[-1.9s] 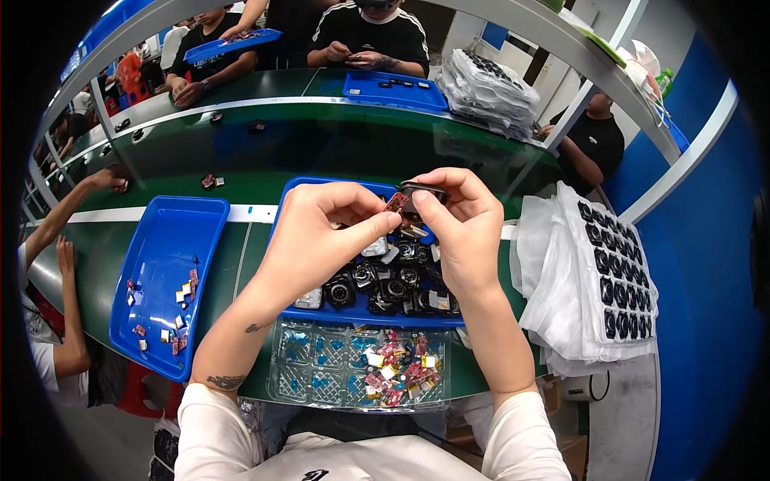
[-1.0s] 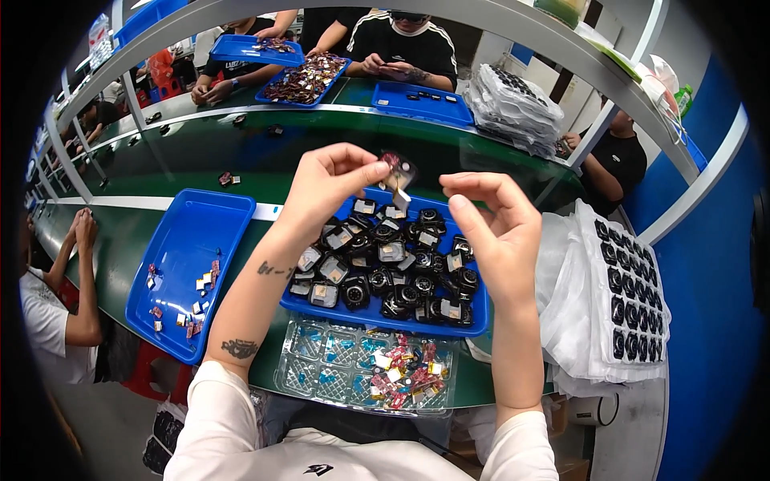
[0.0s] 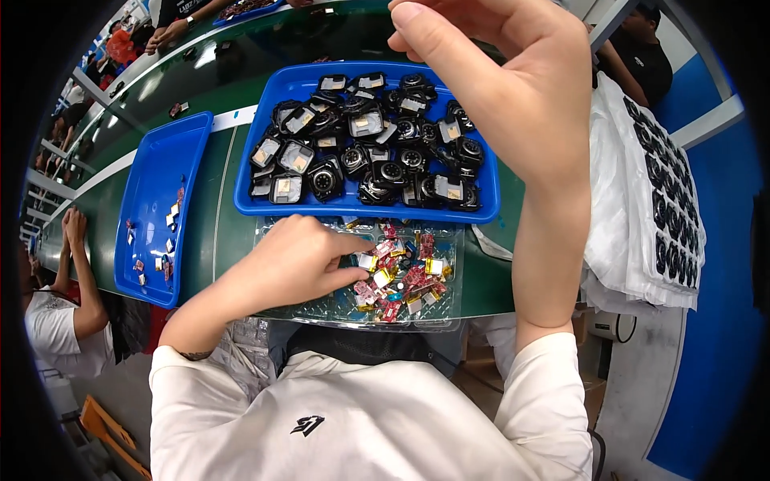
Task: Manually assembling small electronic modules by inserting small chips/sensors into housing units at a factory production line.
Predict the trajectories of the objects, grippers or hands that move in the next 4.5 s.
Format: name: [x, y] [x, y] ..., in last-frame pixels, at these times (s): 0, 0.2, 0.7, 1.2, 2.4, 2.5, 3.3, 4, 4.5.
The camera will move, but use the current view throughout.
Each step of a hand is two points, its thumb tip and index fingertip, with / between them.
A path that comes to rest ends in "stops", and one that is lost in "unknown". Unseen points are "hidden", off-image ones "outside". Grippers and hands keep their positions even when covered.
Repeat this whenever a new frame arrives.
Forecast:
red circuit board with battery: [371, 260] [364, 262] [402, 3] [345, 76] [292, 64] [291, 64] [233, 55] [264, 55] [262, 56]
black plastic housing: hidden hidden hidden hidden [378, 132] [378, 132] [389, 174] [333, 49] [317, 38]
left hand: [356, 271]/[357, 253] [353, 278]/[351, 264] [361, 60]/[310, 59] [333, 73]/[333, 81] [346, 86]/[342, 83] [349, 90]/[344, 88] [308, 68]/[302, 71] [329, 51]/[333, 61] [328, 45]/[333, 49]
right hand: [412, 15]/[411, 18] [400, 30]/[403, 34] [401, 19]/[401, 10] [365, 94]/[368, 80] [367, 64]/[376, 77] [369, 59]/[377, 75] [404, 194]/[398, 157] [353, 96]/[343, 25] [345, 79]/[336, 24]

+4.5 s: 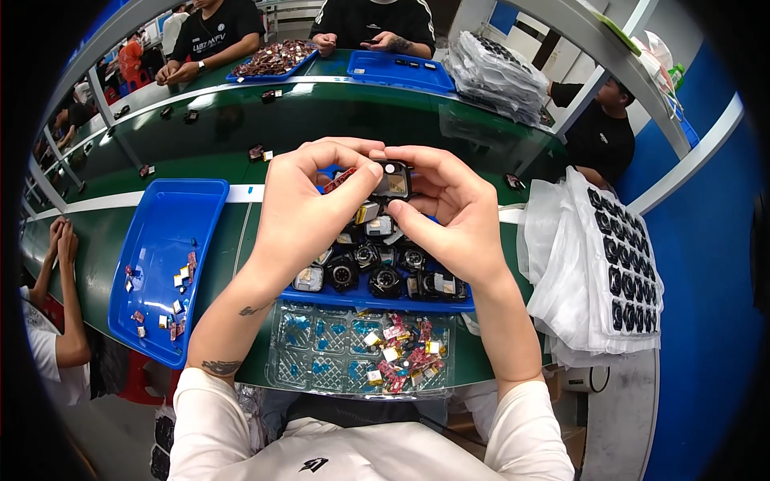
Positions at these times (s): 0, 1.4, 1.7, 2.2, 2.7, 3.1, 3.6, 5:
red circuit board with battery: [340, 179] [425, 186] [413, 160] [365, 157] stops
black plastic housing: [390, 179] [430, 181] [416, 165] [364, 157] stops
left hand: [378, 169]/[379, 171] [392, 186]/[385, 177] [389, 167]/[381, 159] [360, 155]/[351, 152] [379, 217]/[383, 198] [355, 226]/[360, 206] [354, 236]/[361, 213] [364, 301]/[375, 277]
right hand: [390, 203]/[388, 152] [423, 182]/[441, 174] [445, 165]/[448, 161] [487, 168]/[488, 168] [414, 223]/[408, 200] [380, 319]/[339, 290] [410, 362]/[378, 329] [351, 343]/[317, 325]

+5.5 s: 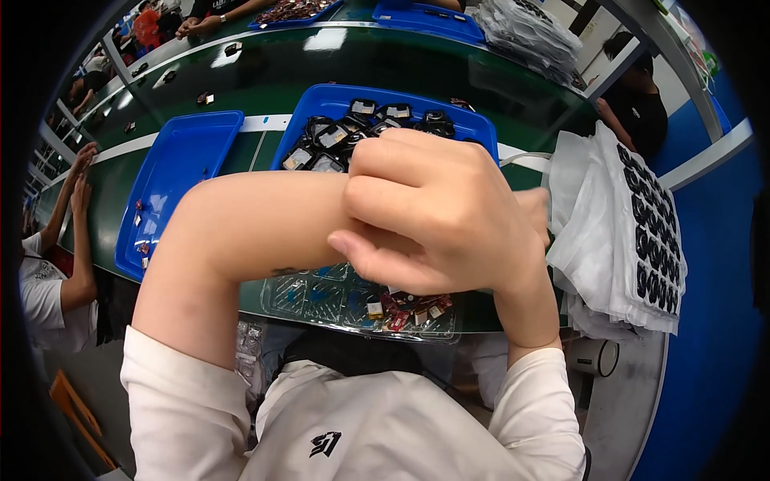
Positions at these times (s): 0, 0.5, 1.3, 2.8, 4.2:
red circuit board with battery: hidden hidden [410, 128] [404, 92] [332, 47]
left hand: [387, 257]/[402, 232] [409, 270]/[436, 246] [427, 86]/[429, 93] [406, 94]/[399, 93] [358, 44]/[353, 63]
right hand: [352, 233]/[371, 211] [367, 169]/[392, 165] [417, 136]/[419, 78] [442, 96]/[434, 63] [372, 220]/[395, 217]

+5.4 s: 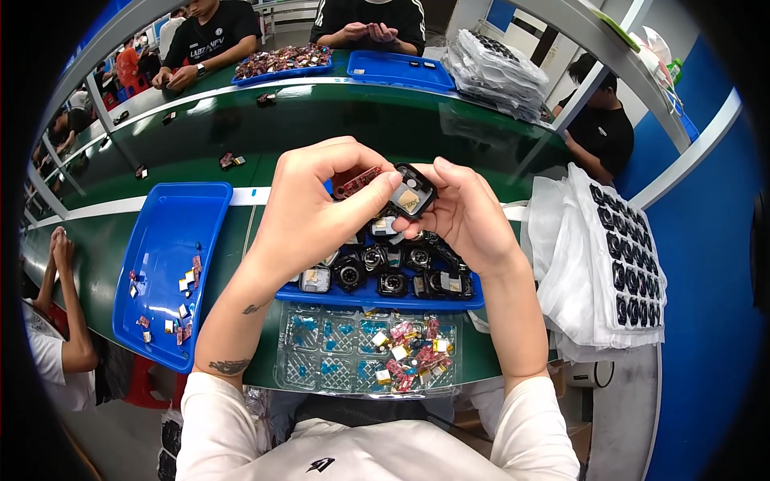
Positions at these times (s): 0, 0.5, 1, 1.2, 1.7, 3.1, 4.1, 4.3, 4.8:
red circuit board with battery: [357, 183] [365, 191] [369, 193] [368, 194] [366, 189] [407, 179] hidden hidden hidden
left hand: [392, 181]/[387, 179] [392, 187]/[387, 185] [390, 185]/[385, 183] [391, 186]/[384, 183] [387, 177]/[381, 179] [401, 184]/[395, 172] [345, 126]/[350, 130] [364, 124]/[362, 139] [405, 173]/[398, 176]
right hand: [436, 162]/[389, 175] [418, 211]/[381, 178] [402, 189]/[375, 171] [403, 190]/[377, 169] [403, 184]/[383, 160] [415, 182]/[412, 163] [419, 133]/[422, 132] [424, 178]/[423, 173] [400, 291]/[385, 267]

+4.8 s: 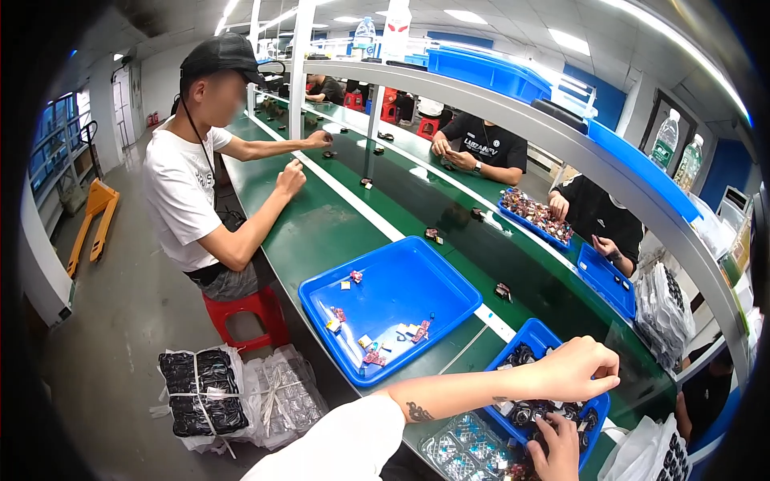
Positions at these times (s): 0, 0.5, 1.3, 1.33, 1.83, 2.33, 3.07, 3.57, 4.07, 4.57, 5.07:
red circuit board with battery: hidden hidden hidden hidden outside outside [556, 442] [604, 388] [597, 392] [609, 393] [594, 388]
left hand: [614, 381]/[606, 380] [610, 387]/[602, 383] [605, 399]/[600, 394] [604, 400]/[600, 394] [590, 421]/[586, 416] [575, 436]/[571, 429] [575, 420]/[578, 415] [601, 383]/[599, 378] [601, 379]/[593, 380] [605, 386]/[602, 378] [596, 394]/[598, 387]
right hand: [537, 442]/[541, 422] [549, 431]/[560, 408] [543, 423]/[551, 411] [543, 423]/[551, 410] [486, 478]/[495, 467] outside/[494, 478] [566, 437]/[567, 433] [596, 391]/[616, 370] [600, 396]/[614, 380] [605, 396]/[603, 399] [607, 397]/[611, 394]

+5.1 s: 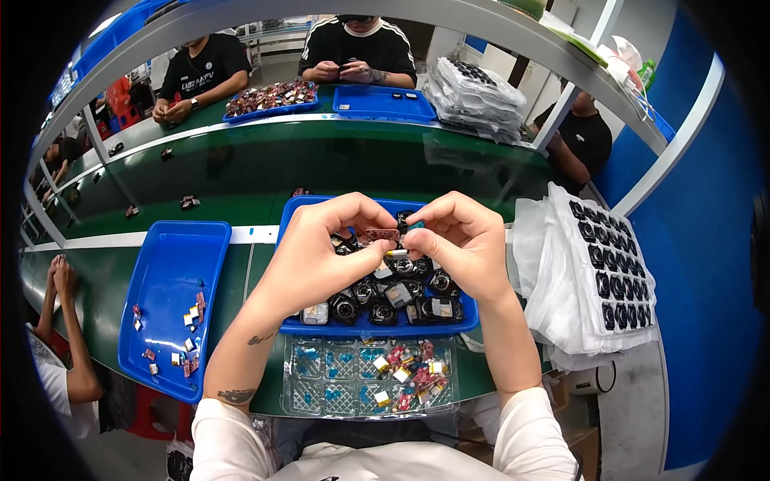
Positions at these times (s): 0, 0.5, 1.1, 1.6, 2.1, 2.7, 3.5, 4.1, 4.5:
red circuit board with battery: [379, 237] [375, 238] [358, 233] [356, 227] [331, 215] [346, 225] [350, 225] stops
left hand: [389, 242]/[387, 230] [400, 246]/[394, 236] [390, 233]/[386, 238] [390, 225]/[384, 228] [365, 217]/[363, 219] [380, 231]/[378, 230] [374, 225]/[371, 227] stops
right hand: [407, 237]/[414, 226] [423, 226]/[431, 230] [420, 227]/[412, 227] [421, 215]/[412, 220] [389, 272]/[384, 257] [384, 282]/[376, 254] [390, 225]/[381, 208] [385, 232]/[377, 208] [386, 231]/[376, 209]

